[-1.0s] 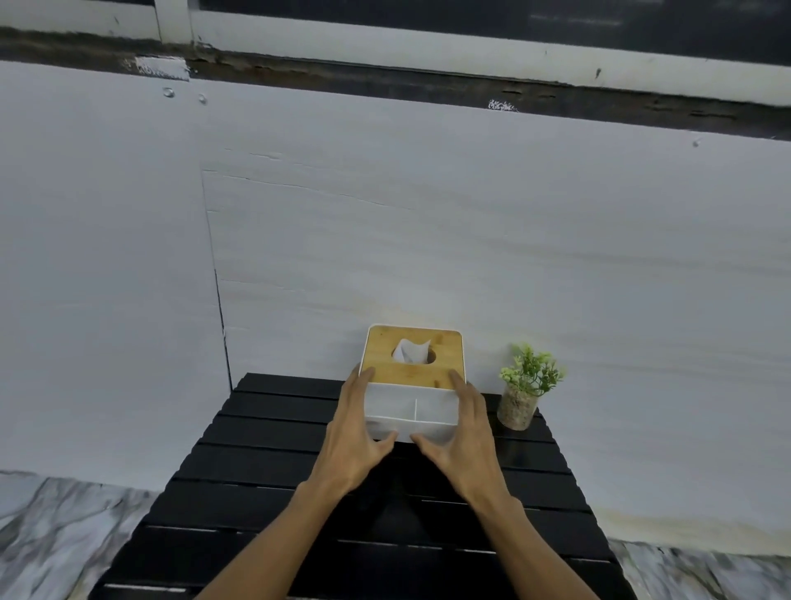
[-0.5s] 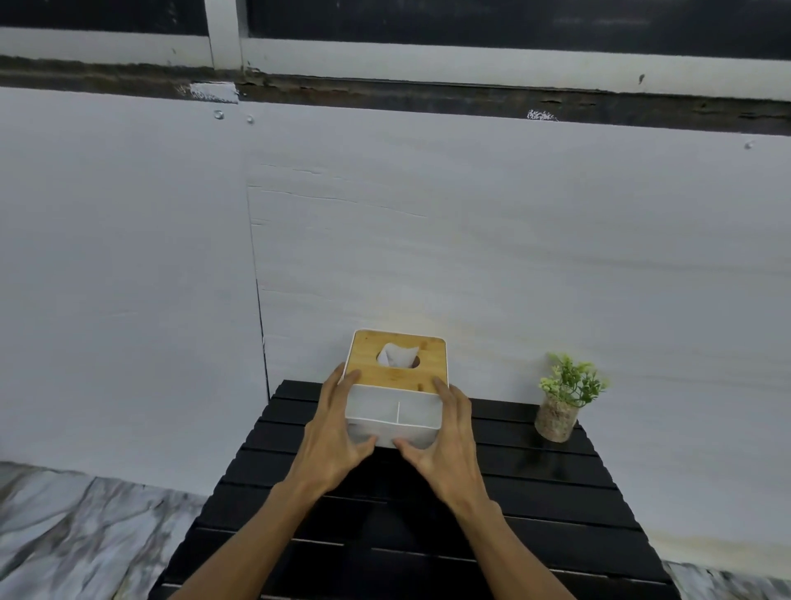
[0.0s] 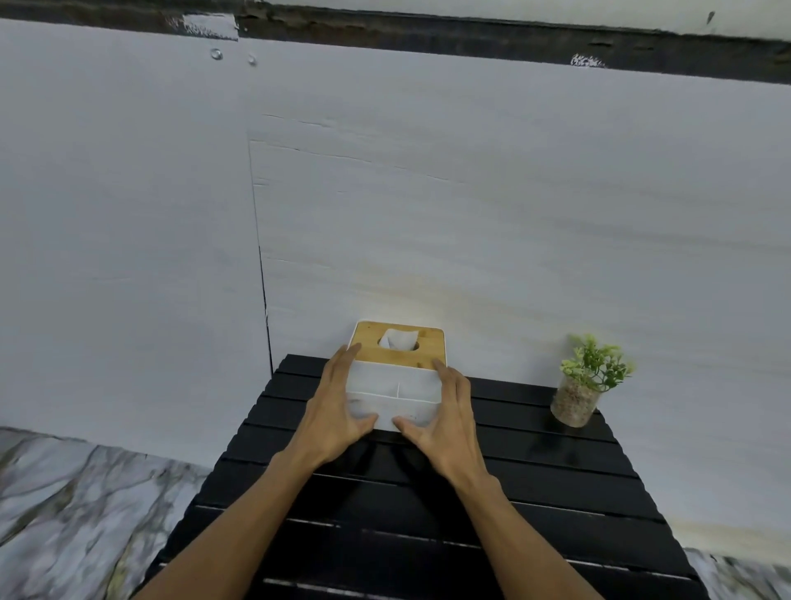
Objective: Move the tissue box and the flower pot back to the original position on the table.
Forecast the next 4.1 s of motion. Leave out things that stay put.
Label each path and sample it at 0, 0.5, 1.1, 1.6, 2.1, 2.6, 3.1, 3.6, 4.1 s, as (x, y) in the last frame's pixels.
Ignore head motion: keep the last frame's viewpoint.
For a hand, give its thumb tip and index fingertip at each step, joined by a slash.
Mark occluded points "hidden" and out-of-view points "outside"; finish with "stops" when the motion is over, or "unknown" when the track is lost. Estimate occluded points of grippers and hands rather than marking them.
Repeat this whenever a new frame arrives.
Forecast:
small flower pot with green plant: (583, 387) (583, 387) (583, 387) (583, 387) (584, 384) (513, 375) (485, 372) stops
left hand: (377, 418)/(356, 345) (379, 416)/(353, 344) (411, 483)/(394, 440) (414, 487)/(396, 442) stops
right hand: (395, 423)/(435, 362) (394, 418)/(436, 358) (468, 471)/(496, 425) (544, 440)/(594, 403) (560, 403)/(596, 379) (493, 401)/(522, 368) (463, 397)/(491, 370) (471, 403)/(517, 386) (464, 398)/(499, 382)

